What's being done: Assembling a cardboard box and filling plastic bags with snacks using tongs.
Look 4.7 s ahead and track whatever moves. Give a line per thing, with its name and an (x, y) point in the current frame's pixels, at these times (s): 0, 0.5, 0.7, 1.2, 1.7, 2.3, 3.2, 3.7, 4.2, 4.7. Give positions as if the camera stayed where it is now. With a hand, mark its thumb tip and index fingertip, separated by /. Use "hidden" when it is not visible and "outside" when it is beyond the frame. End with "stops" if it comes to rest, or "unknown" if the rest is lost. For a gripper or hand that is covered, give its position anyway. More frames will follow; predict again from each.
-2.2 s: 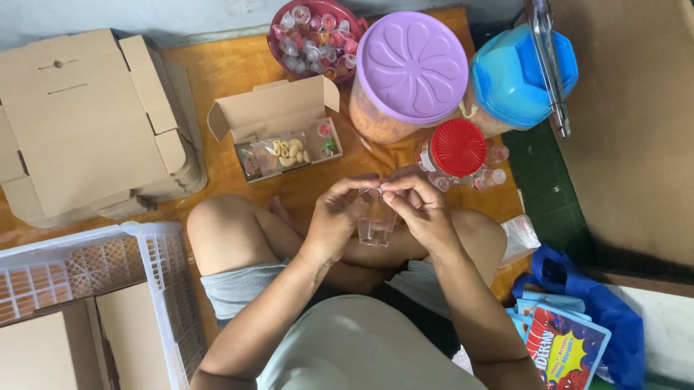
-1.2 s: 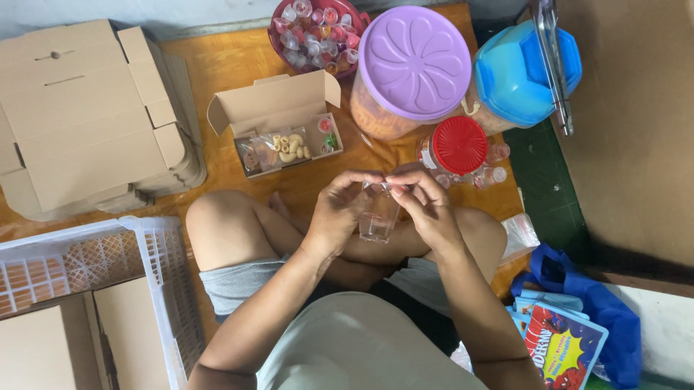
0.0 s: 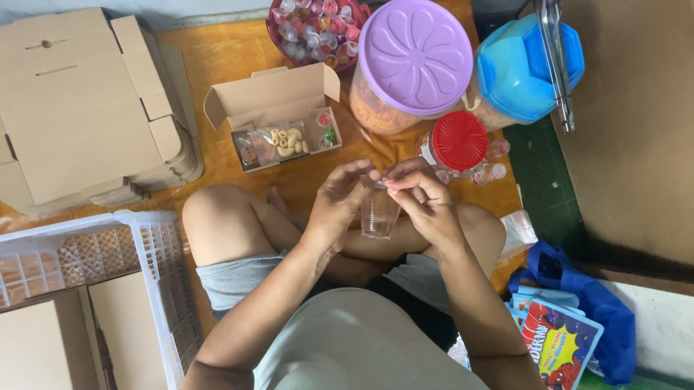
clear sealed water cup: (378, 210) (376, 207) (375, 203) (372, 202) (372, 202) (372, 202) (372, 201) (368, 202) stops
left hand: (375, 172)/(369, 161) (377, 183)/(368, 167) (375, 179)/(364, 161) (375, 183)/(366, 162) (369, 178)/(371, 165) (372, 183)/(377, 172) (368, 182)/(370, 170) (365, 179)/(368, 171) (363, 181)/(364, 172) (359, 185)/(360, 175)
right hand: (388, 190)/(388, 188) (390, 189)/(387, 184) (406, 168)/(391, 166) (383, 182)/(381, 170) (384, 184)/(382, 172) (387, 188)/(385, 175) (386, 184)/(382, 175) (383, 181)/(382, 172) (380, 181)/(381, 176) (377, 183)/(376, 178)

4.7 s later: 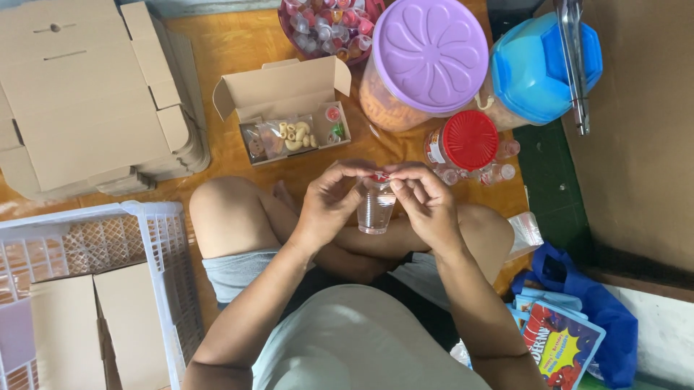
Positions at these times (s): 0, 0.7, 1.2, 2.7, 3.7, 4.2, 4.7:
clear sealed water cup: (376, 204) (376, 204) (372, 219) (351, 142) (313, 96) (310, 114) (309, 114)
clear bag of pale snacks: (292, 135) (292, 135) (292, 135) (297, 119) (291, 118) stops
left hand: (373, 184)/(375, 173) (370, 186)/(370, 173) (369, 203)/(370, 192) (294, 127)/(283, 114) (272, 120)/(276, 115) stops
right hand: (390, 183)/(390, 178) (389, 183)/(389, 179) (382, 199)/(384, 193) (349, 125)/(353, 112) (307, 97)/(306, 76) (307, 117)/(302, 102) (305, 110)/(295, 101)

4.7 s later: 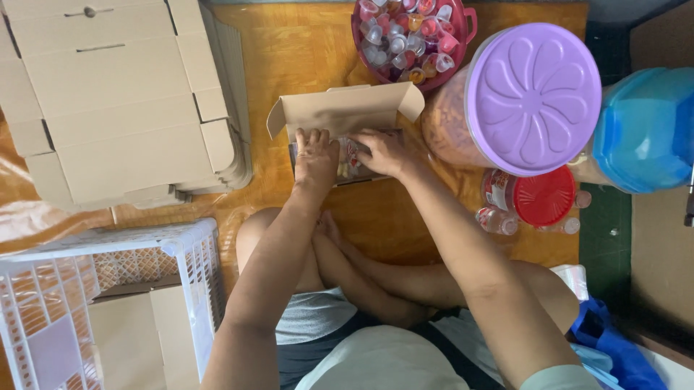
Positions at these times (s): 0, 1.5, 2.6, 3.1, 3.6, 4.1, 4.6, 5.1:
folded cardboard snack box: (345, 134) (345, 134) (347, 142) (347, 142) (347, 149) (347, 151) stops
clear bag of pale snacks: (342, 160) (342, 161) (322, 162) stops
left hand: (323, 161)/(328, 154) (336, 148)/(341, 139) (291, 124)/(279, 117) (291, 123)/(285, 120) (289, 125)/(282, 131) (294, 132)/(284, 137) (294, 138)/(282, 142) (293, 138)/(281, 146)
right hand: (359, 154)/(348, 139) (358, 157)/(351, 133) (409, 117)/(411, 99) (411, 114)/(416, 79) (411, 130)/(411, 108) (412, 128)/(409, 110) (410, 134)/(407, 117) (409, 139)/(408, 122)

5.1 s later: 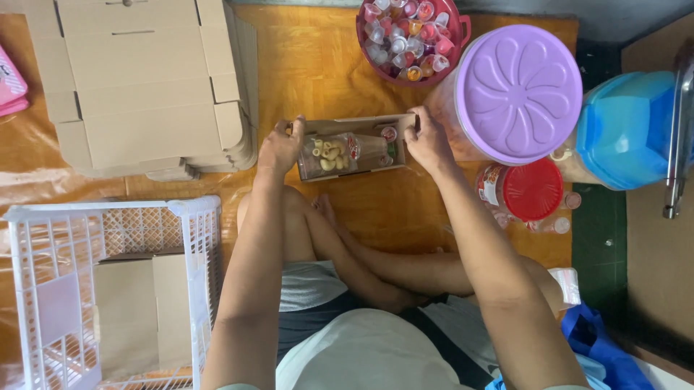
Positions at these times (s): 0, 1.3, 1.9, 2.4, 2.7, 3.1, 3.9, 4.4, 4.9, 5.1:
left hand: (301, 118)/(291, 130) (302, 133)/(293, 135) (309, 155)/(290, 143) (306, 155)/(290, 131) (309, 152)/(302, 130) (352, 171)/(358, 146) (347, 175)/(356, 149) (348, 172)/(355, 151) (343, 171)/(351, 158) (339, 172)/(351, 161)
right hand: (409, 129)/(409, 114) (410, 133)/(411, 120) (409, 156)/(408, 141) (403, 164)/(405, 148) (396, 163)/(405, 151) (387, 172)/(380, 148) (371, 172)/(370, 159) stops

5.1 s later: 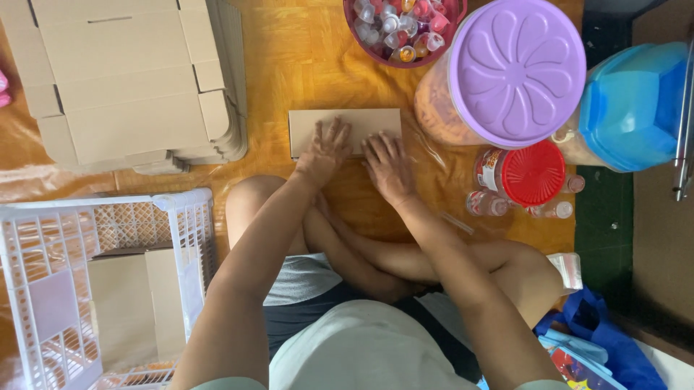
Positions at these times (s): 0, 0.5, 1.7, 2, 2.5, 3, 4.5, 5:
folded cardboard snack box: (345, 132) (342, 135) (377, 158) (395, 213) (342, 282) (84, 348) (142, 358) (140, 354)
left hand: (333, 162)/(344, 150) (325, 161)/(344, 150) (379, 181)/(373, 132) (385, 223)/(348, 168) (346, 271)/(321, 229) (80, 325)/(53, 303) (179, 283)/(158, 265) (178, 279)/(164, 265)
right hand: (363, 161)/(362, 142) (366, 164)/(357, 147) (382, 163)/(399, 154) (399, 209)/(414, 181) (356, 259)/(350, 243) (352, 245)/(339, 215) (351, 249)/(358, 236) (349, 252)/(358, 234)

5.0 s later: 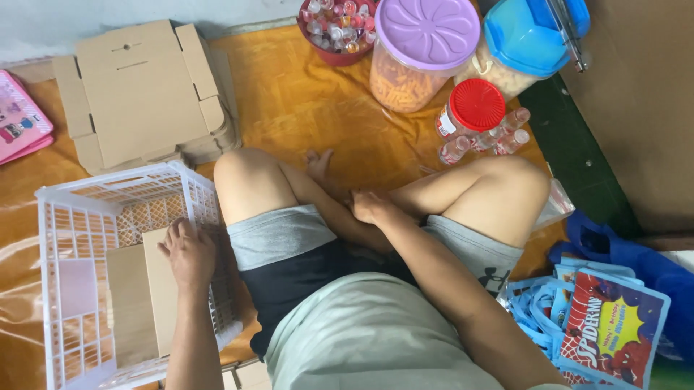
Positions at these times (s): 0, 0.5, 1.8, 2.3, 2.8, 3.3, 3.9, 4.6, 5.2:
folded cardboard snack box: (171, 290) (166, 289) (177, 240) stops
flat cardboard box blank: (139, 95) (139, 95) (141, 78) (143, 77) (142, 11) (396, 64) (394, 106) (404, 141) (406, 160)
left hand: (202, 233)/(191, 223) (203, 232)/(192, 225) (222, 125)/(212, 110) (212, 102)/(208, 109) (170, 37)/(165, 35) (468, 144)/(456, 129) (291, 88)/(291, 67) (300, 98)/(300, 87) (314, 124)/(314, 111)
right hand: (345, 202)/(353, 193) (396, 186)/(405, 182) (436, 146)/(428, 136) (430, 146)/(419, 141) (423, 122)/(409, 101) (436, 90)/(430, 71) (498, 122)/(496, 100) (501, 82)/(533, 25) (475, 87)/(518, 25)

